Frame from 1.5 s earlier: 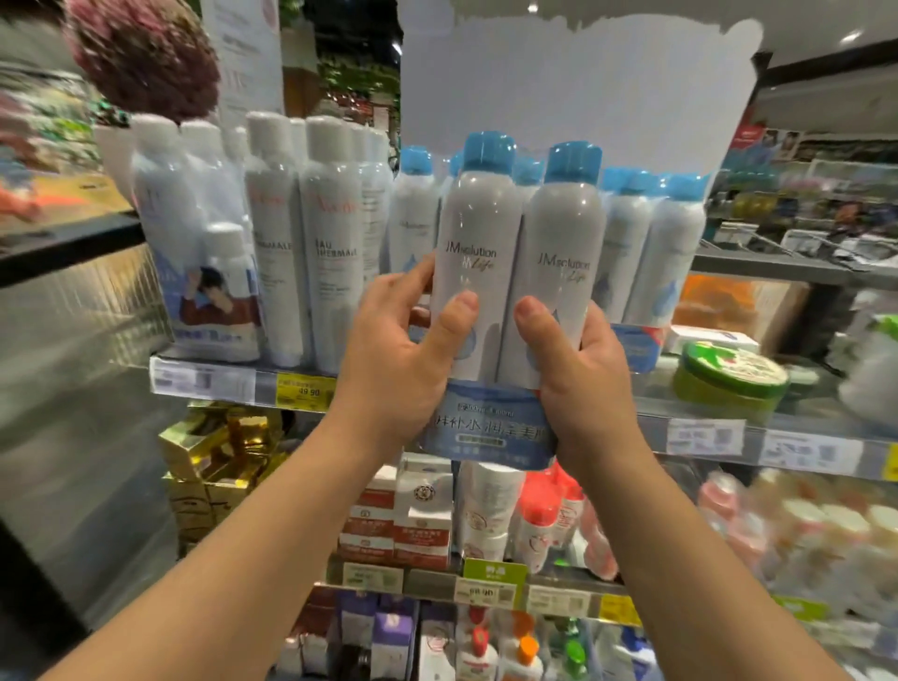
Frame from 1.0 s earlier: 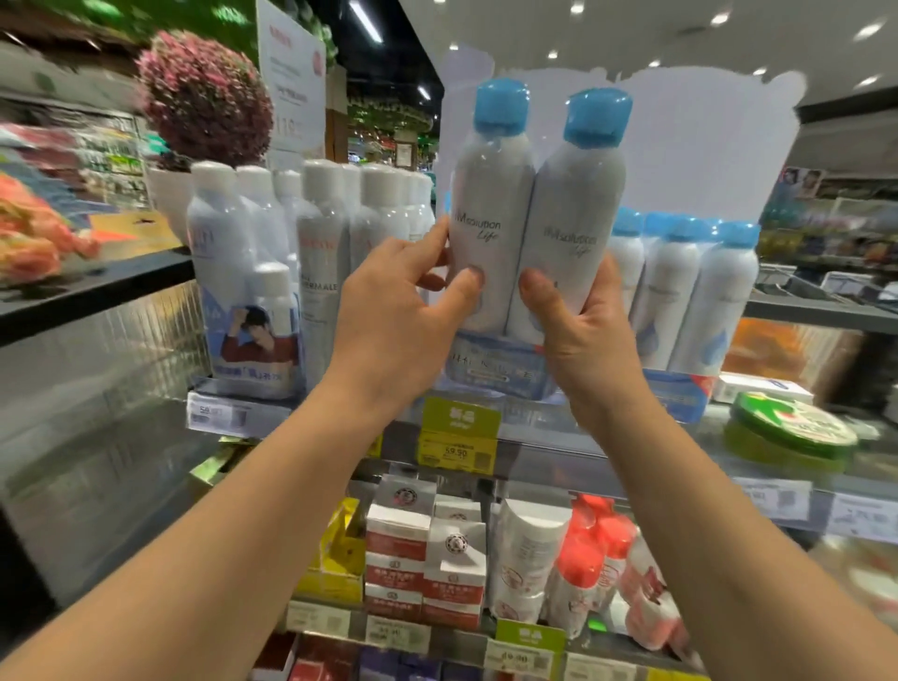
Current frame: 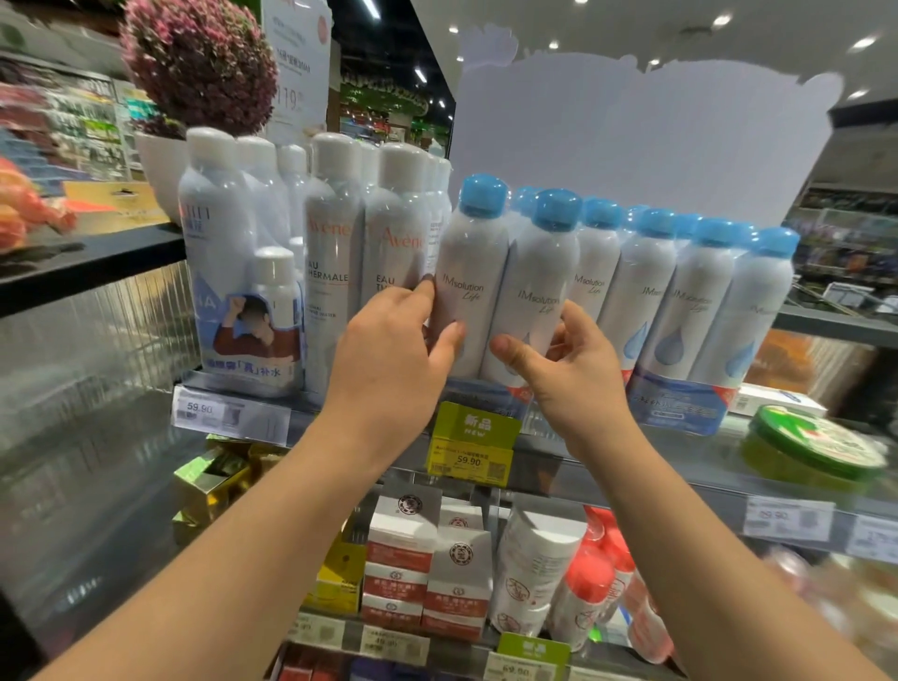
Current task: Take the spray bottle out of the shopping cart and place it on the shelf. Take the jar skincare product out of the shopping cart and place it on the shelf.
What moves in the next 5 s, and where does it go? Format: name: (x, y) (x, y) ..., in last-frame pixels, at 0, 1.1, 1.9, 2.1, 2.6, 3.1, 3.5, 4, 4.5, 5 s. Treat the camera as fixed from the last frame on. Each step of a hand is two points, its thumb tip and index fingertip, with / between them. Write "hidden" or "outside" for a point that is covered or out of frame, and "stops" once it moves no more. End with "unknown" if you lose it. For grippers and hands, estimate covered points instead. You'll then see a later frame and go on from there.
twin pack of white spray bottles with blue caps: (502, 298) (488, 304) (485, 311) (485, 311) hidden hidden hidden hidden hidden hidden
left hand: (457, 314)/(431, 269) (474, 361)/(454, 306) (576, 479)/(570, 415) (728, 579)/(713, 500) unknown
right hand: (494, 339)/(519, 310) (510, 353)/(536, 325) (657, 510)/(681, 483) (814, 670)/(846, 625) unknown

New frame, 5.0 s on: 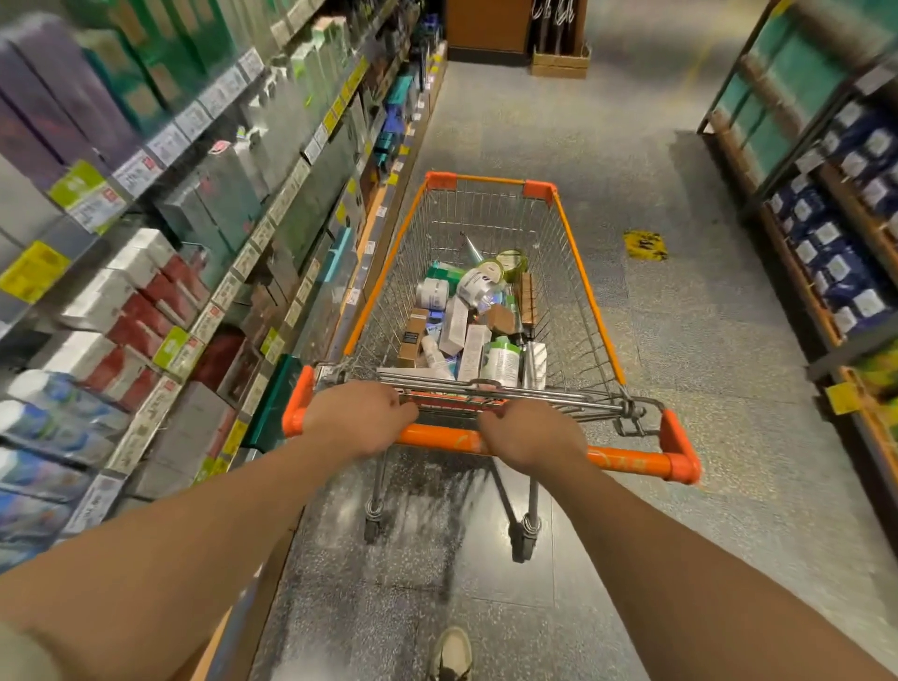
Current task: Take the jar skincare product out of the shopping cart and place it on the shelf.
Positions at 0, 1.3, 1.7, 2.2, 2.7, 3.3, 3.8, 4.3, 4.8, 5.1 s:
white Cetaphil jar with green lid: (501, 362) (501, 362) (501, 362) (501, 362) (499, 371) (492, 322) (459, 214) (305, 173) outside outside
left hand: (412, 400)/(380, 426) (448, 299)/(449, 310) (465, 306)/(465, 315) (469, 328)/(467, 332) (462, 329)/(463, 338) (474, 280)/(478, 289) (448, 149)/(431, 146) (264, 115)/(227, 83) outside unknown
right hand: (488, 407)/(507, 440) (491, 305)/(489, 322) (503, 315)/(503, 324) (485, 348)/(514, 340) (471, 365)/(503, 345) (478, 299)/(511, 290) (449, 194)/(475, 162) (273, 109)/(295, 84) outside unknown

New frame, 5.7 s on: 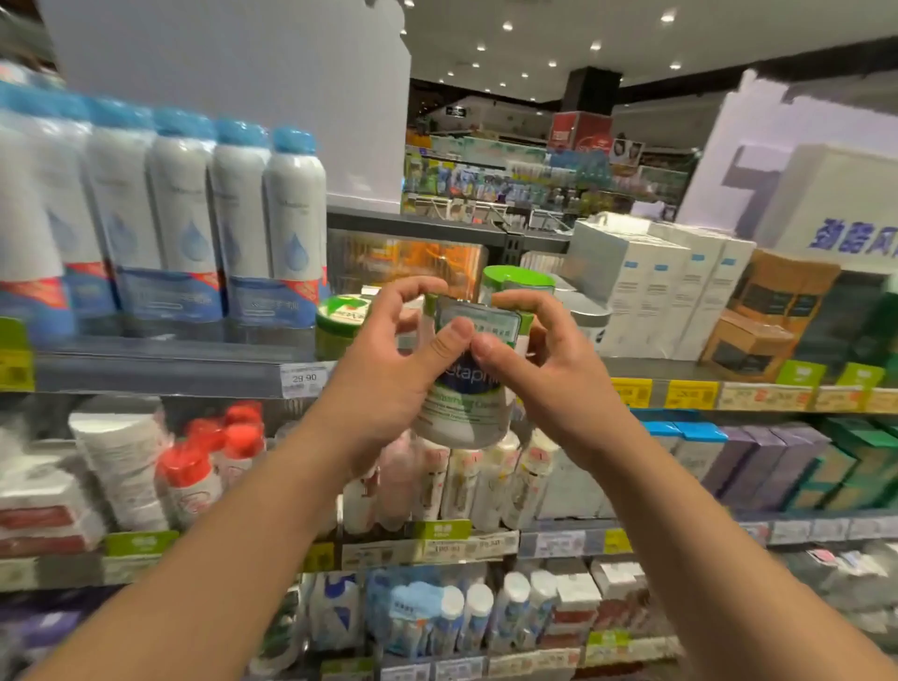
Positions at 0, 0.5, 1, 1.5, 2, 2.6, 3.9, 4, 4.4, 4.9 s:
white Cetaphil jar with green lid: (470, 372) (466, 259) (450, 257) (450, 275) (446, 295) (445, 292) (442, 294) (442, 294) (442, 294) hidden
left hand: (472, 325)/(454, 287) (475, 222)/(448, 185) (463, 247)/(450, 178) (467, 262)/(447, 195) (456, 286)/(446, 230) (459, 264)/(459, 247) (432, 238)/(435, 213) (422, 242)/(437, 223) (594, 389)/(614, 378) outside
right hand: (474, 336)/(490, 302) (466, 244)/(477, 203) (456, 252)/(459, 202) (460, 271)/(445, 219) (453, 288)/(441, 245) (501, 233)/(492, 253) (492, 278)/(498, 266) (495, 298)/(504, 285) (647, 431)/(654, 413) outside

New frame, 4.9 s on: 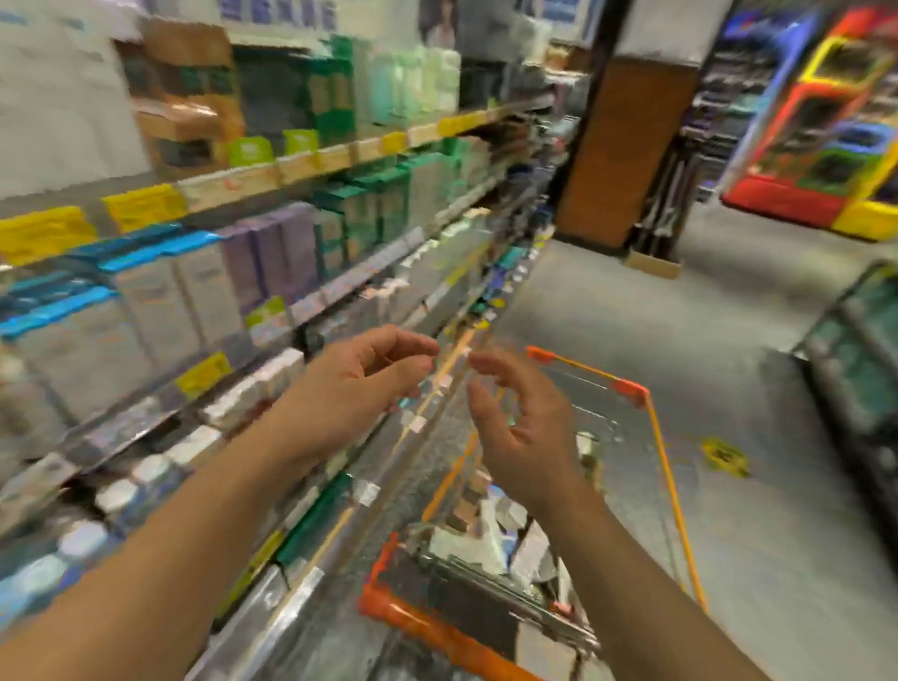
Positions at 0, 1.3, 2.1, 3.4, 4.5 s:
squat green gel jar: hidden (567, 441) (567, 441) (560, 410) (542, 371)
left hand: (430, 363)/(441, 355) (571, 413)/(571, 421) (530, 449)/(536, 457) (544, 394)/(547, 410) (524, 345)/(546, 365)
right hand: (475, 375)/(467, 354) (604, 442)/(598, 439) (570, 444)/(581, 453) (553, 414)/(561, 421) (517, 401)/(563, 346)

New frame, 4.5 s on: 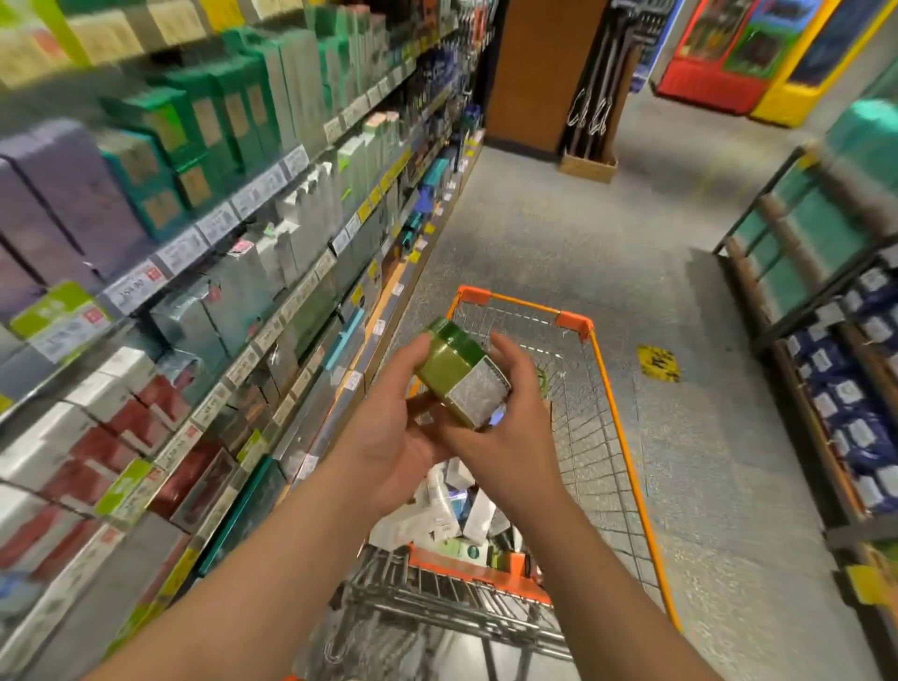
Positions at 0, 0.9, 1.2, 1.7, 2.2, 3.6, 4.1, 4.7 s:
squat green gel jar: (462, 374) (266, 406) outside hidden hidden hidden hidden hidden
left hand: (431, 346)/(467, 360) (129, 422)/(215, 381) outside unknown
right hand: (431, 421)/(487, 335) (305, 465)/(309, 372) (37, 584)/outside unknown

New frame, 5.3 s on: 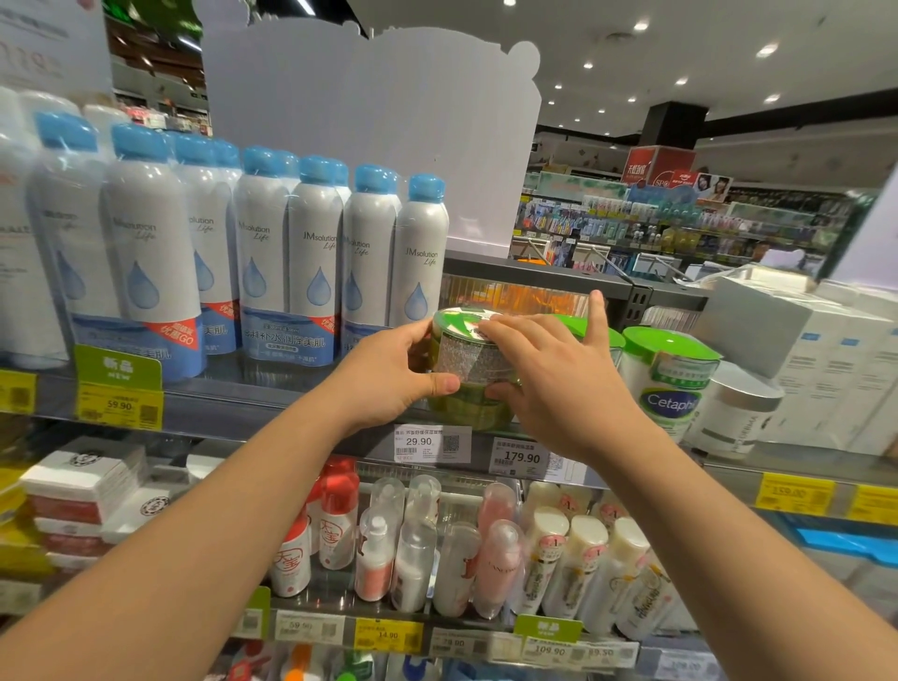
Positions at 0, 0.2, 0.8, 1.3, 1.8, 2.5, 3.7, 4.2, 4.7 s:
squat green gel jar: (474, 348) (476, 350) (478, 349) (493, 344) (493, 344) (493, 344) hidden hidden hidden
left hand: (456, 381)/(457, 324) (455, 380)/(454, 327) (456, 376)/(456, 327) (438, 393)/(433, 334) (385, 503)/(404, 433) outside unknown
right hand: (487, 379)/(483, 313) (487, 382)/(484, 315) (485, 382)/(486, 316) (472, 405)/(481, 350) (453, 516)/(467, 459) outside unknown

